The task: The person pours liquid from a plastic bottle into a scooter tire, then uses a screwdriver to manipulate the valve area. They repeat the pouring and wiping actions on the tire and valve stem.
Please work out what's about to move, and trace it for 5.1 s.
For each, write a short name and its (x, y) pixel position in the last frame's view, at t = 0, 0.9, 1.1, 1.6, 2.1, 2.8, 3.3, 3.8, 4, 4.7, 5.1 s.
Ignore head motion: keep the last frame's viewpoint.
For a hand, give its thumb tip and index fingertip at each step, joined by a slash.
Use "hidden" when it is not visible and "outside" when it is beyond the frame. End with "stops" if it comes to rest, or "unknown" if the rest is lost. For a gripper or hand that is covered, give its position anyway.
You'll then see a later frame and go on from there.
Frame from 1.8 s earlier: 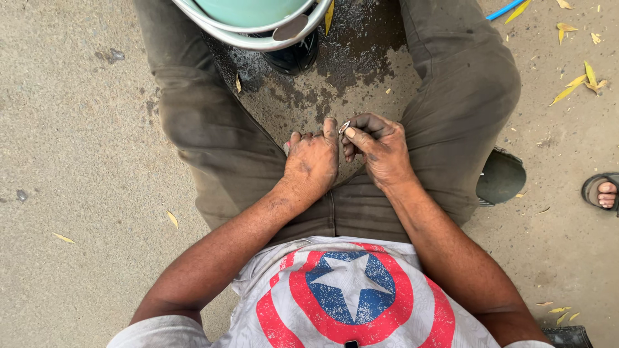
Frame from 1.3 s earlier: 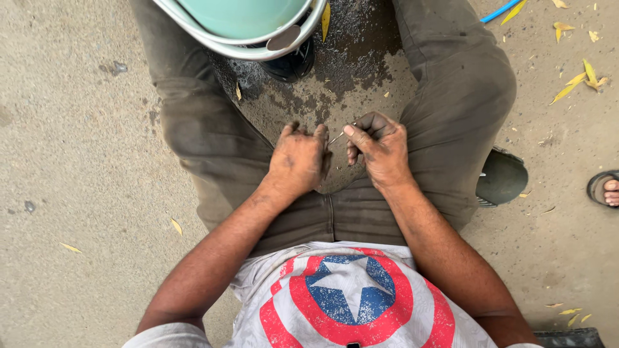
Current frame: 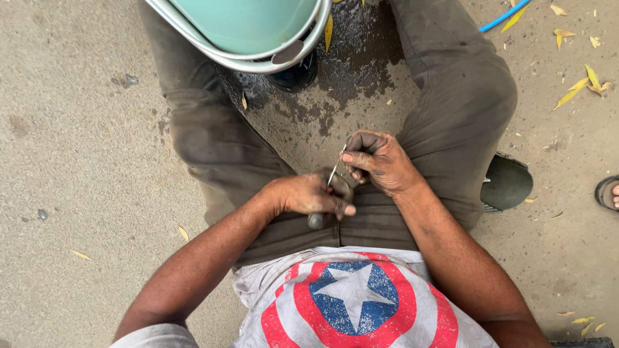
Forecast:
tire plug tool with red and gray handle: (325, 191) (333, 181) (339, 188) (337, 184) (337, 183) (333, 161) (336, 176) (348, 192) (348, 174) (348, 170) (341, 156)
reddish-brown tire plug strip: hidden hidden hidden hidden hidden (336, 126) (342, 144) (352, 147) (356, 148) (345, 132) (337, 122)
left hand: (354, 211)/(339, 213) (346, 200)/(335, 196) (350, 210)/(340, 206) (349, 203)/(332, 201) (351, 204)/(336, 199) (359, 159)/(350, 168) (353, 186)/(352, 180) (362, 200)/(358, 196) (366, 187)/(359, 186) (364, 180)/(358, 182) (364, 158)/(357, 164)
right hand: (344, 155)/(350, 157) (348, 156)/(359, 158) (352, 157)/(362, 160) (342, 153)/(357, 156) (334, 153)/(345, 154) (358, 133)/(356, 137) (351, 148)/(347, 142) (340, 152)/(343, 150) (365, 135)/(359, 128) (348, 143)/(349, 140) (362, 132)/(361, 126)

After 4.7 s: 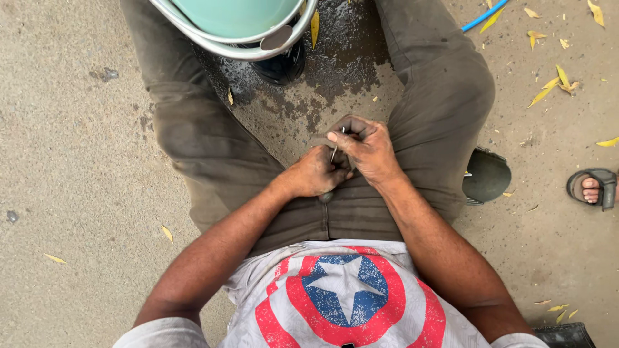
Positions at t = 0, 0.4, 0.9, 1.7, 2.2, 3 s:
tire plug tool with red and gray handle: (332, 164) (325, 150) (339, 112) (352, 101) (332, 86) (308, 79)
reddish-brown tire plug strip: (328, 125) (321, 115) (300, 88) (320, 66) (296, 53) (281, 60)
left hand: (348, 173)/(342, 176) (347, 151)/(341, 158) (349, 122)/(342, 101) (301, 63)/(249, 41) (296, 63)/(271, 44) outside
right hand: (331, 136)/(333, 133) (345, 125)/(344, 119) (346, 132)/(340, 103) (346, 108)/(357, 95) (320, 96)/(328, 80) (298, 88)/(314, 75)

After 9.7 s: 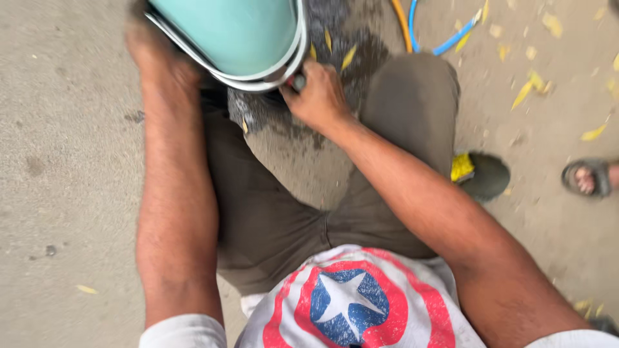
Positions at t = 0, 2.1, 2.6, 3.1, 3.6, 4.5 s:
plastic bottle of blue soapy liquid: hidden (467, 267) (478, 227) (517, 210) (542, 197) (424, 193)
left hand: outside (170, 32)/(171, 49) (173, 47)/(182, 56) (207, 81)/(213, 81) (521, 266)/(509, 190) (412, 191)/(397, 170)
right hand: (279, 90)/(291, 66) (548, 241)/(548, 234) (453, 239)/(479, 227) (492, 230)/(503, 218) (543, 209)/(533, 193) (433, 180)/(426, 178)

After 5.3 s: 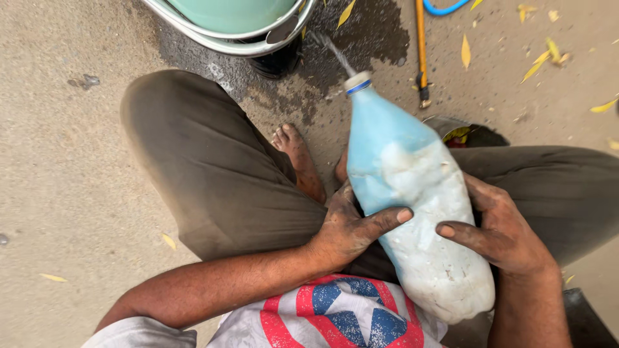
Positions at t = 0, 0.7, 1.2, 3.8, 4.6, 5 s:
plastic bottle of blue soapy liquid: (416, 198) (484, 148) (414, 206) (415, 219) (418, 227) (417, 241)
black scooter tire: (276, 61) (276, 61) (270, 46) (278, 65) (272, 63) (270, 56)
left hand: (405, 215)/(393, 181) (344, 82)/(374, 88) (229, 56)/(264, 54) (246, 46)/(270, 41) (231, 49)/(260, 41) (230, 36)/(256, 11)
right hand: (441, 234)/(433, 177) (498, 234)/(480, 155) (429, 224)/(419, 213) (424, 229)/(424, 225) (432, 243)/(428, 237) (421, 249)/(420, 241)

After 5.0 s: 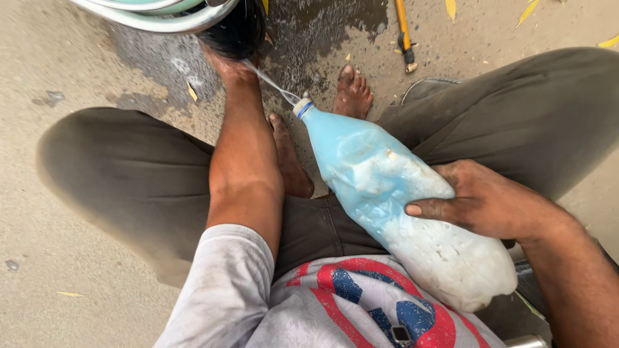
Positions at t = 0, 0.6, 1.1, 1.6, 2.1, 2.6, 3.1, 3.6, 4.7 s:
plastic bottle of blue soapy liquid: (401, 205) (394, 180) (405, 180) (402, 188) (405, 190) (408, 181) (403, 188) (397, 192) (402, 185)
black scooter tire: (235, 34) (246, 33) (241, 27) (242, 27) (242, 30) (241, 31) (251, 47) (242, 34) (242, 17)
left hand: (188, 18)/outside (209, 34)/(239, 14) (204, 30)/(231, 12) (203, 34)/(231, 19) (201, 32)/(227, 14) (200, 34)/(227, 17) (198, 32)/(223, 8) (202, 40)/(220, 5) (208, 31)/(237, 20)
right hand: (406, 212)/(407, 204) (407, 193)/(408, 187) (415, 188)/(413, 188) (413, 196)/(410, 189) (410, 199)/(405, 194) (423, 195)/(416, 192) (416, 204)/(405, 192) (410, 206)/(401, 193) (411, 193)/(407, 192)

